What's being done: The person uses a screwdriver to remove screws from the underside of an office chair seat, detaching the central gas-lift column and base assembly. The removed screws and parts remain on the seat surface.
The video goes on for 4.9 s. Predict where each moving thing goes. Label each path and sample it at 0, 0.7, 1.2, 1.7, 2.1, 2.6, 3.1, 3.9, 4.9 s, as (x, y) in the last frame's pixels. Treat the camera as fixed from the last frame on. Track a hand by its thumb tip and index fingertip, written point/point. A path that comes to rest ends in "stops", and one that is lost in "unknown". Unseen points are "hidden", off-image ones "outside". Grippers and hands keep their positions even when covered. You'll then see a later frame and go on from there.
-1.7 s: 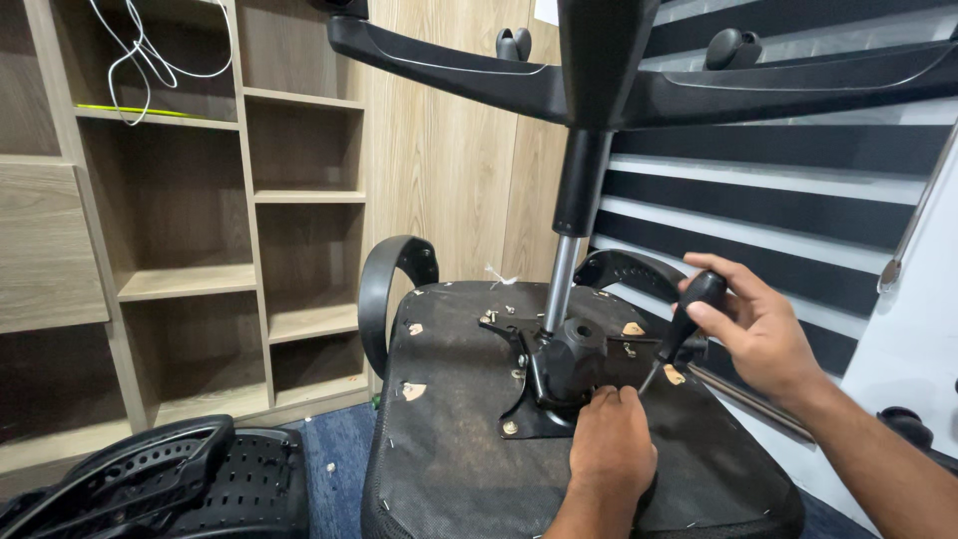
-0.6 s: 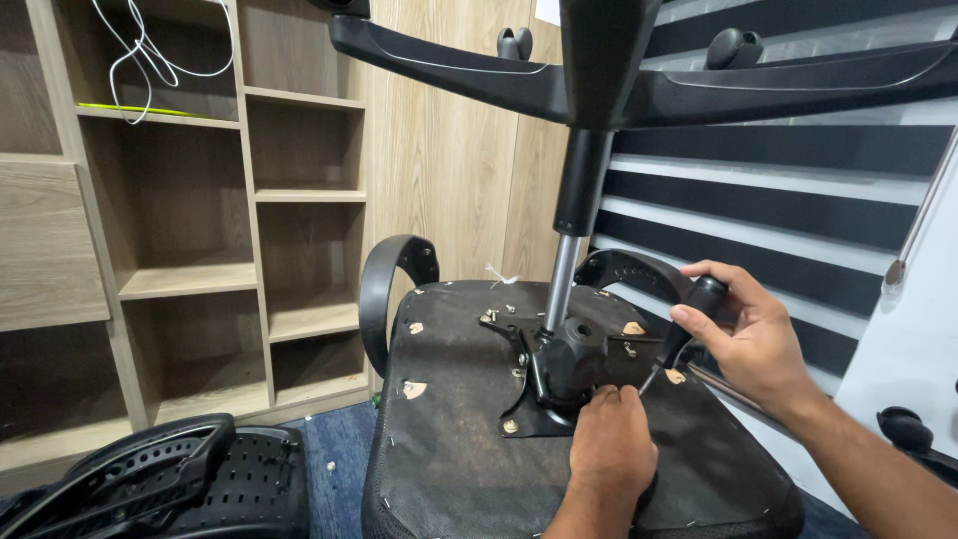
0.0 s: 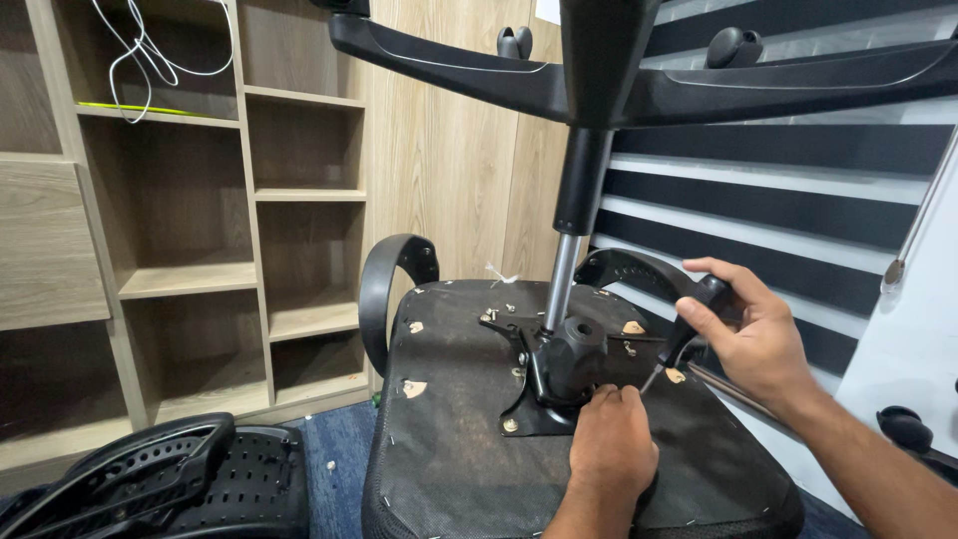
right hand: (685, 311)/(685, 271) (697, 307)/(683, 258) (697, 308)/(685, 255) (696, 306)/(685, 255) (691, 305)/(684, 254) (701, 307)/(689, 261) (709, 310)/(696, 271) (699, 307)/(694, 280) (698, 307)/(686, 272)

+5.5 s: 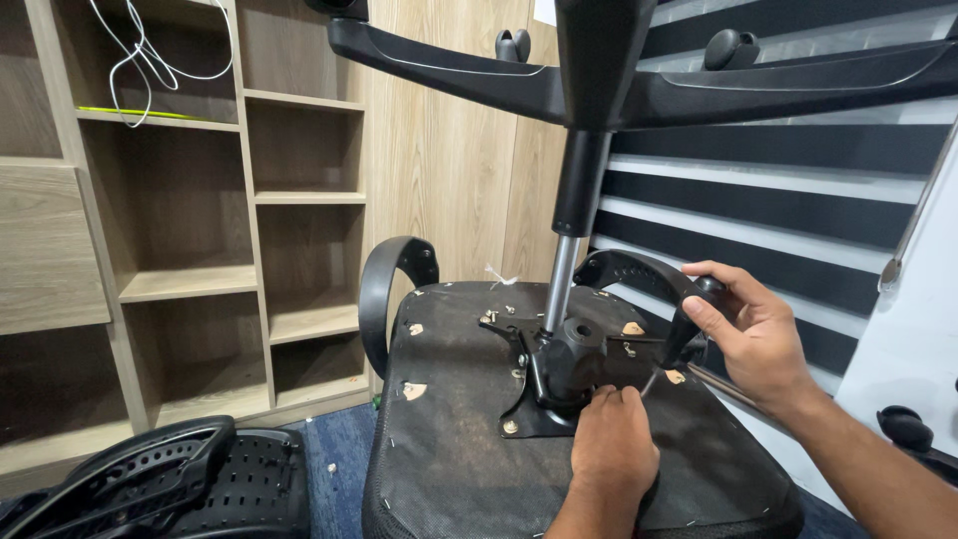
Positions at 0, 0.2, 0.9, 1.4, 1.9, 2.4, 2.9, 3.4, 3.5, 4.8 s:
right hand: (689, 306)/(683, 274) (698, 313)/(686, 266) (694, 322)/(694, 268) (694, 324)/(694, 266) (701, 329)/(693, 270) (706, 331)/(697, 271) (694, 330)/(691, 272) (684, 328)/(685, 278) (700, 332)/(689, 271) (679, 329)/(679, 283)

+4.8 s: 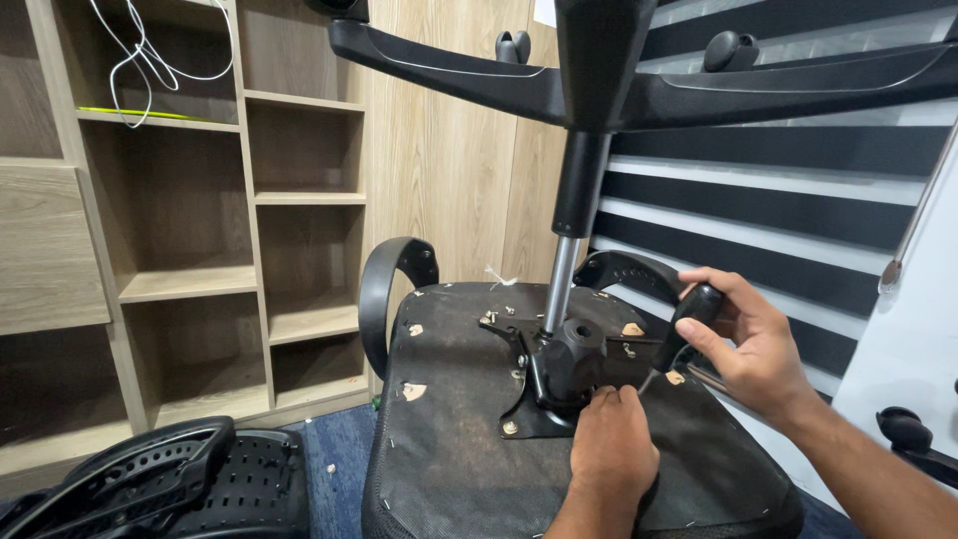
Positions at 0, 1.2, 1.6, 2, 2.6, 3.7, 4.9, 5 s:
right hand: (678, 330)/(679, 283) (680, 331)/(685, 294) (681, 330)/(688, 292) (691, 343)/(685, 273) (689, 335)/(678, 272) (693, 318)/(688, 275) (706, 308)/(689, 268) (714, 313)/(691, 265)

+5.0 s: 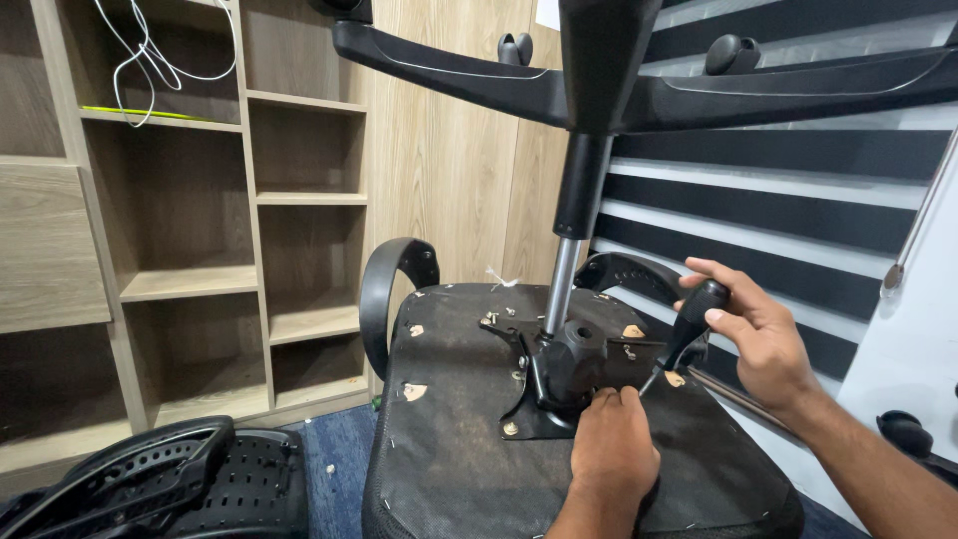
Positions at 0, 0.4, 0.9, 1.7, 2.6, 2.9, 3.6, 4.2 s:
right hand: (715, 316)/(692, 268) (693, 316)/(688, 279) (697, 318)/(693, 291) (716, 318)/(698, 283) (704, 308)/(699, 296) (717, 320)/(701, 277) (704, 312)/(697, 279) (697, 314)/(695, 276)

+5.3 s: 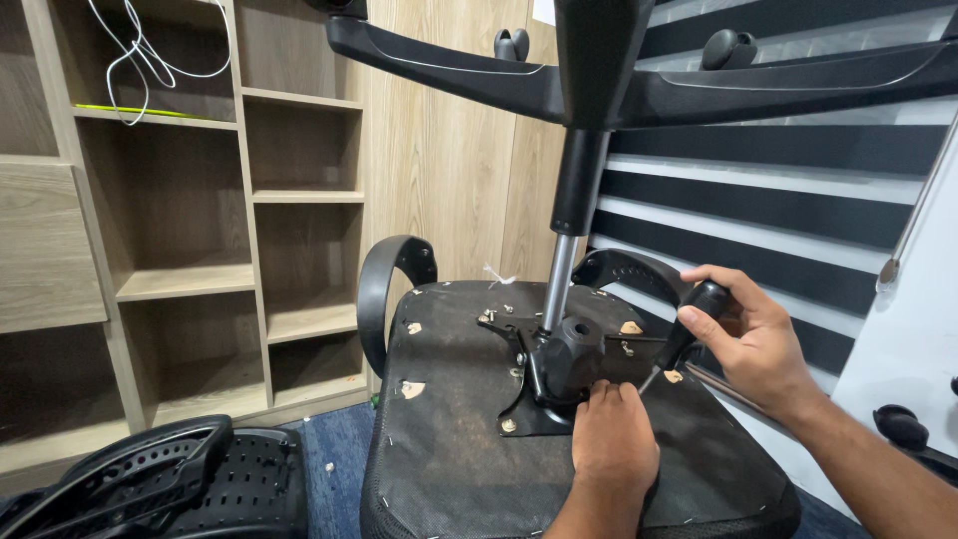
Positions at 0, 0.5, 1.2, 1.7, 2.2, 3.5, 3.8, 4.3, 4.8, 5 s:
black-handled screwdriver: (684, 329) (686, 330) (685, 327) (684, 329) (684, 327) (682, 323) (663, 319) (562, 316) (544, 326) (541, 325)
left hand: (638, 424)/(624, 400) (642, 430)/(624, 403) (643, 433)/(623, 403) (645, 432)/(624, 401) (644, 434)/(624, 403) (637, 430)/(626, 407) (622, 397)/(607, 396) (509, 426)/(508, 397) (503, 432)/(509, 401) (505, 426)/(511, 404)
right hand: (682, 317)/(680, 281) (687, 309)/(679, 273) (690, 310)/(689, 276) (689, 311)/(686, 276) (685, 318)/(681, 273) (684, 312)/(687, 263) (675, 296)/(679, 247) (571, 301)/(574, 244) (545, 311)/(542, 257) (536, 312)/(538, 260)

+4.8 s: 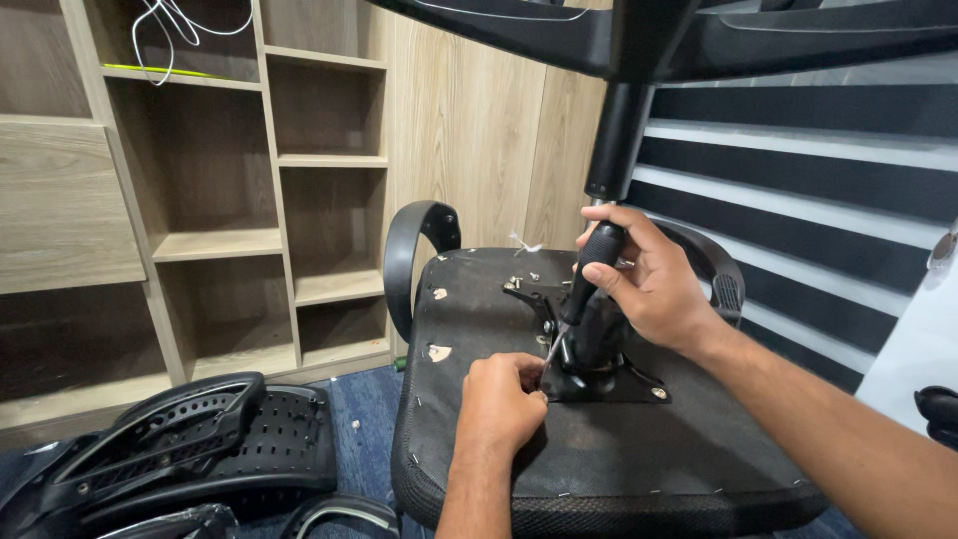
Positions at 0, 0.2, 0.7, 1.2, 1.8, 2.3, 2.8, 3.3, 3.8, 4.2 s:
black-handled screwdriver: (584, 287) (580, 286) (577, 286) (560, 287) (556, 292) (564, 291) (564, 292) (566, 289) (575, 298) (566, 297)
left hand: (536, 393)/(542, 364) (538, 388)/(544, 367) (538, 386)/(544, 365) (538, 390)/(540, 367) (527, 381)/(539, 362) (530, 390)/(536, 361) (551, 375)/(522, 346) stops
right hand: (585, 272)/(584, 215) (576, 272)/(580, 218) (566, 268)/(572, 219) (565, 268)/(543, 215) (555, 278)/(538, 223) (562, 276)/(550, 228) (568, 266)/(547, 222) (563, 259)/(555, 234) (585, 264)/(589, 248) (577, 235)/(568, 241)

